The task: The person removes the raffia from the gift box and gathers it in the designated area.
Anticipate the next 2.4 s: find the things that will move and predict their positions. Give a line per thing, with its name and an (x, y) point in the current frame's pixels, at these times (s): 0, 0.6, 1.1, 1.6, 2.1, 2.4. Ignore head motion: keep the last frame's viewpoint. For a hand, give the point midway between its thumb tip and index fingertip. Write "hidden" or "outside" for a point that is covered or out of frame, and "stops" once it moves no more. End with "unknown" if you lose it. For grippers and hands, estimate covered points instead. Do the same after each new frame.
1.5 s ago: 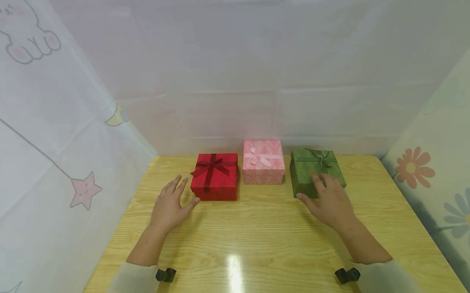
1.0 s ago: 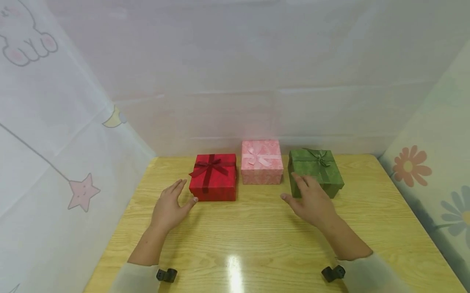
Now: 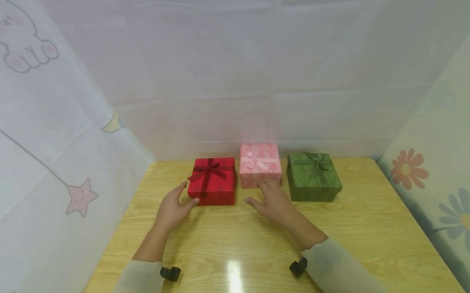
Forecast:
right hand: (245, 190) (227, 189) (224, 189) (224, 186) stops

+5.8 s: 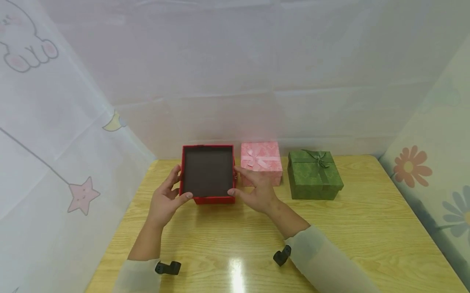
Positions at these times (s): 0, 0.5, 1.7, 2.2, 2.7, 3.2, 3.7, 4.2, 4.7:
red gift box lid with ribbon bow: (208, 172) (206, 174) (188, 180) (179, 183) (171, 185) (164, 190) (162, 194) (163, 198) (166, 203)
left hand: (178, 180) (177, 186) (161, 191) (153, 195) (145, 199) (138, 202) (136, 205) (136, 209) (143, 210)
right hand: (226, 180) (222, 184) (203, 189) (194, 192) (187, 195) (179, 198) (176, 202) (176, 206) (181, 210)

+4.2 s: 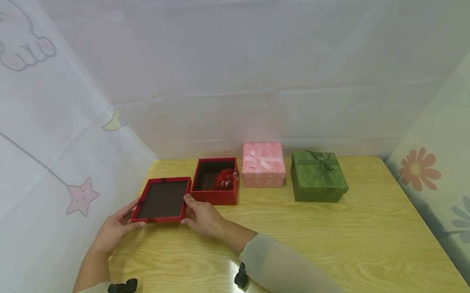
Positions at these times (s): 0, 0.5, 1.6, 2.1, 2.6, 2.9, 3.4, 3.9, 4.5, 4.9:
red gift box lid with ribbon bow: (163, 200) (165, 205) (172, 195) (172, 192) (172, 191) (172, 190) stops
left hand: (136, 210) (143, 211) (149, 203) (148, 203) (147, 203) (146, 203) (141, 201) (148, 194) (161, 189) (169, 187)
right hand: (176, 208) (181, 211) (180, 212) (180, 210) (180, 210) (180, 210) (184, 212) (191, 208) (202, 201) (213, 193)

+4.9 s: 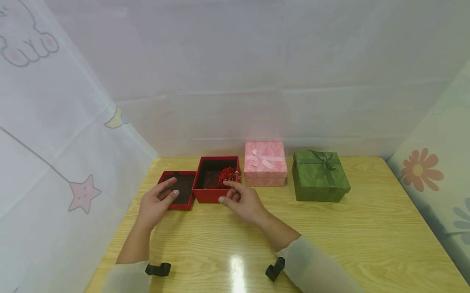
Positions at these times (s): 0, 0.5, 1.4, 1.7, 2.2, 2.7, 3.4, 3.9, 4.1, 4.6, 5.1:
bunch of red raffia: (228, 176) (228, 176) (228, 176) (228, 176) (228, 176) (228, 176) (228, 176) (228, 176) (228, 176) (221, 178) (219, 180)
left hand: (170, 185) (179, 182) (193, 176) (201, 172) (201, 172) (197, 177) stops
right hand: (215, 191) (225, 183) (227, 182) (227, 182) (227, 181) (224, 174) (217, 172) (215, 175) (215, 175) (216, 181) (220, 183)

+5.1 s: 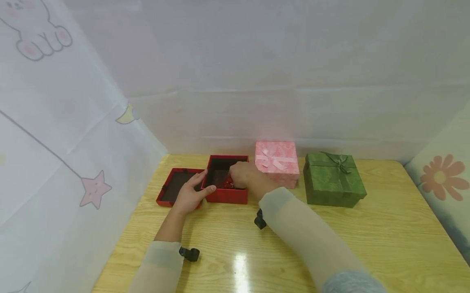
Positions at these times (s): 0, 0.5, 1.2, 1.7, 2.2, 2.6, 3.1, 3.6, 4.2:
bunch of red raffia: (229, 181) (225, 180) (228, 174) (232, 173) (240, 173) (249, 175) (266, 183) (281, 192) (301, 197)
right hand: (229, 183) (223, 180) (223, 173) (227, 172) (235, 172) (244, 174) (258, 182) (273, 188) (295, 195)

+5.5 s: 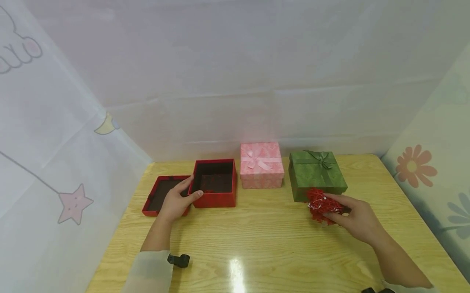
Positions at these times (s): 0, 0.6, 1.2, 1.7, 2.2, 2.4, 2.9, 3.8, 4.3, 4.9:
bunch of red raffia: (324, 207) (346, 211) (365, 212) (375, 210) (377, 211) (375, 211) (376, 210) (382, 214) stops
right hand: (318, 205) (341, 208) (361, 210) (373, 207) (374, 208) (373, 208) (373, 203) (349, 184) (327, 175) (298, 169)

